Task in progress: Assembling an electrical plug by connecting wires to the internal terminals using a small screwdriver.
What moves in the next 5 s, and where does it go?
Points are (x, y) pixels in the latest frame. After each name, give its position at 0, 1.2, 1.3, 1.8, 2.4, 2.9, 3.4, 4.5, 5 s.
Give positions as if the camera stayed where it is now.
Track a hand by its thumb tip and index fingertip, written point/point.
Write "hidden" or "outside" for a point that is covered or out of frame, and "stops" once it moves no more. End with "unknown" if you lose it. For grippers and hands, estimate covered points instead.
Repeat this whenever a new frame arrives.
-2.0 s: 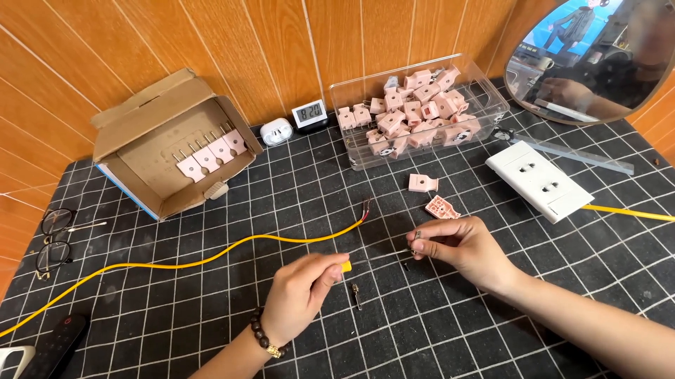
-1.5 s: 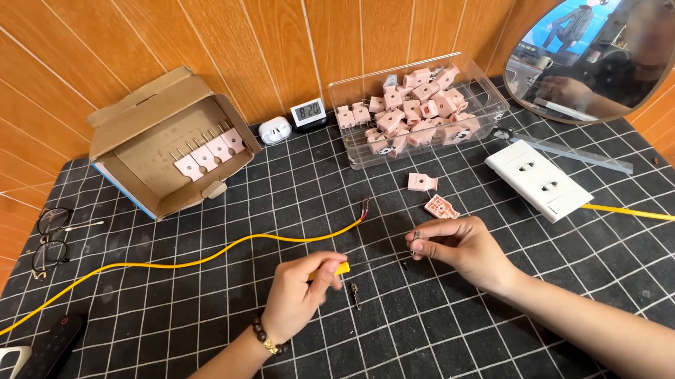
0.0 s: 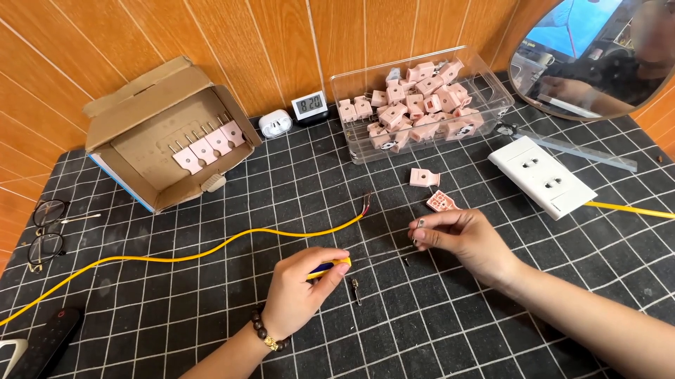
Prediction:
metal plug pin: (355, 291) hidden hidden (383, 303) (413, 235) (411, 239) (414, 235) (409, 249) (413, 239)
left hand: (346, 268)/(348, 256) (336, 265)/(339, 257) (337, 266)/(340, 257) (336, 267)/(340, 258) (344, 270)/(342, 253) (347, 271)/(347, 255) (342, 265)/(344, 252) (335, 263)/(344, 254) (329, 260)/(345, 257)
right hand: (419, 237)/(412, 228) (389, 327)/(355, 305) (387, 318)/(359, 301) (390, 299)/(382, 292) (418, 237)/(409, 232) (417, 241)/(408, 233) (422, 236)/(413, 231) (414, 254)/(410, 250) (416, 245)/(414, 242)

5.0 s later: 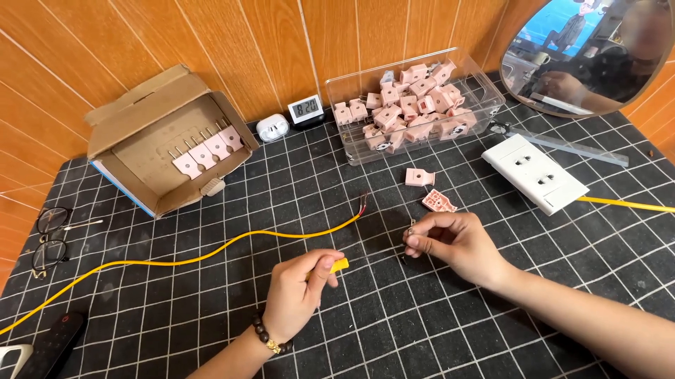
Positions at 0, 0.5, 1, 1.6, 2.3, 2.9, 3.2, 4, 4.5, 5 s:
yellow-handled screwdriver: (341, 264) (342, 263) (341, 257) (342, 258) (342, 255) (342, 260) (329, 239) stops
yellow cable with stripped end: (193, 261) (193, 261) (193, 261) (193, 261) (193, 261) (193, 261) (196, 280) (207, 291) (205, 291) (208, 297)
metal plug pin: (408, 238) (408, 234) (409, 232) (409, 232) (414, 220) (413, 222) (413, 223) (413, 268) (409, 257) (412, 259)
left hand: (326, 260)/(342, 257) (332, 262)/(343, 259) (341, 267)/(346, 249) (339, 267)/(345, 251) (344, 263)/(343, 251) (343, 265)/(339, 242) (342, 266)/(346, 248) (347, 272)/(357, 253) (344, 266)/(351, 253) (349, 273)/(353, 267)
right hand: (411, 244)/(409, 241) (412, 241)/(408, 237) (413, 236)/(409, 232) (412, 237)/(408, 233) (416, 224)/(414, 220) (414, 225)/(414, 222) (414, 226)/(413, 222) (412, 271)/(409, 277) (413, 257)/(408, 260) (414, 260)/(406, 264)

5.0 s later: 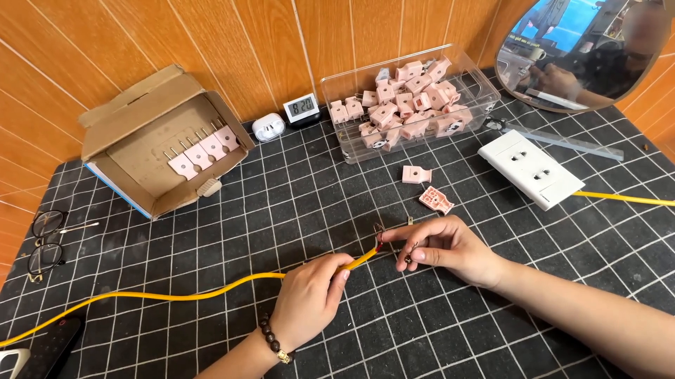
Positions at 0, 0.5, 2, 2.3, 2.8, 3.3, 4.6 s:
metal plug pin: (409, 256) (405, 242) (400, 259) (402, 260) (402, 243) stops
left hand: (346, 271)/(350, 265) (340, 266)/(348, 256) (347, 278)/(363, 267) (346, 279)/(365, 268) (352, 283)/(373, 275) (353, 283)/(373, 270) (316, 250)/(325, 232)
right hand: (411, 257)/(403, 261) (409, 240)/(401, 240) (404, 259)/(397, 259) (406, 260)/(399, 260) (408, 241)/(398, 242) (407, 245)/(398, 239) (402, 240)/(396, 238)

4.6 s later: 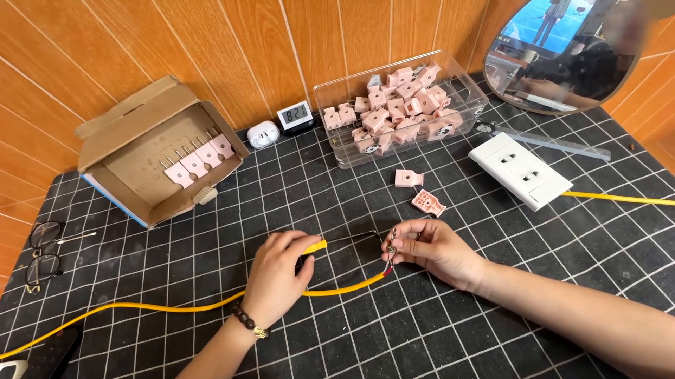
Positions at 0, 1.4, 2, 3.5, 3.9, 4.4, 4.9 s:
yellow-handled screwdriver: (321, 244) (327, 259) (327, 266) (326, 266) (335, 276) stops
left hand: (311, 257)/(319, 238) (327, 272)/(336, 269) (316, 269)/(319, 261) (330, 271)/(333, 263) (339, 285)/(337, 268) stops

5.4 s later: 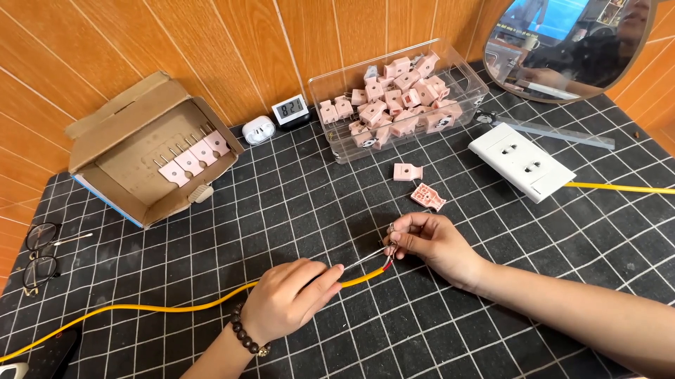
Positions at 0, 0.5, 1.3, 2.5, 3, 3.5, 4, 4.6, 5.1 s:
yellow-handled screwdriver: (336, 274) (332, 273) (300, 242) stops
metal plug pin: (390, 240) (390, 240) (390, 250) (381, 243) (380, 239) (364, 224) (368, 227) stops
left hand: (340, 284)/(340, 270) (336, 281)/(333, 266) (356, 301)/(360, 287) (353, 294)/(357, 284) (351, 291)/(354, 280) (344, 282)/(348, 273) stops
right hand: (393, 237)/(391, 236) (393, 237)/(391, 235) (392, 248)/(388, 244) (390, 258)/(381, 249) (390, 261)/(382, 251) (412, 225)/(399, 220) (403, 230)/(395, 220) (406, 231)/(405, 227) (404, 231)/(404, 227)

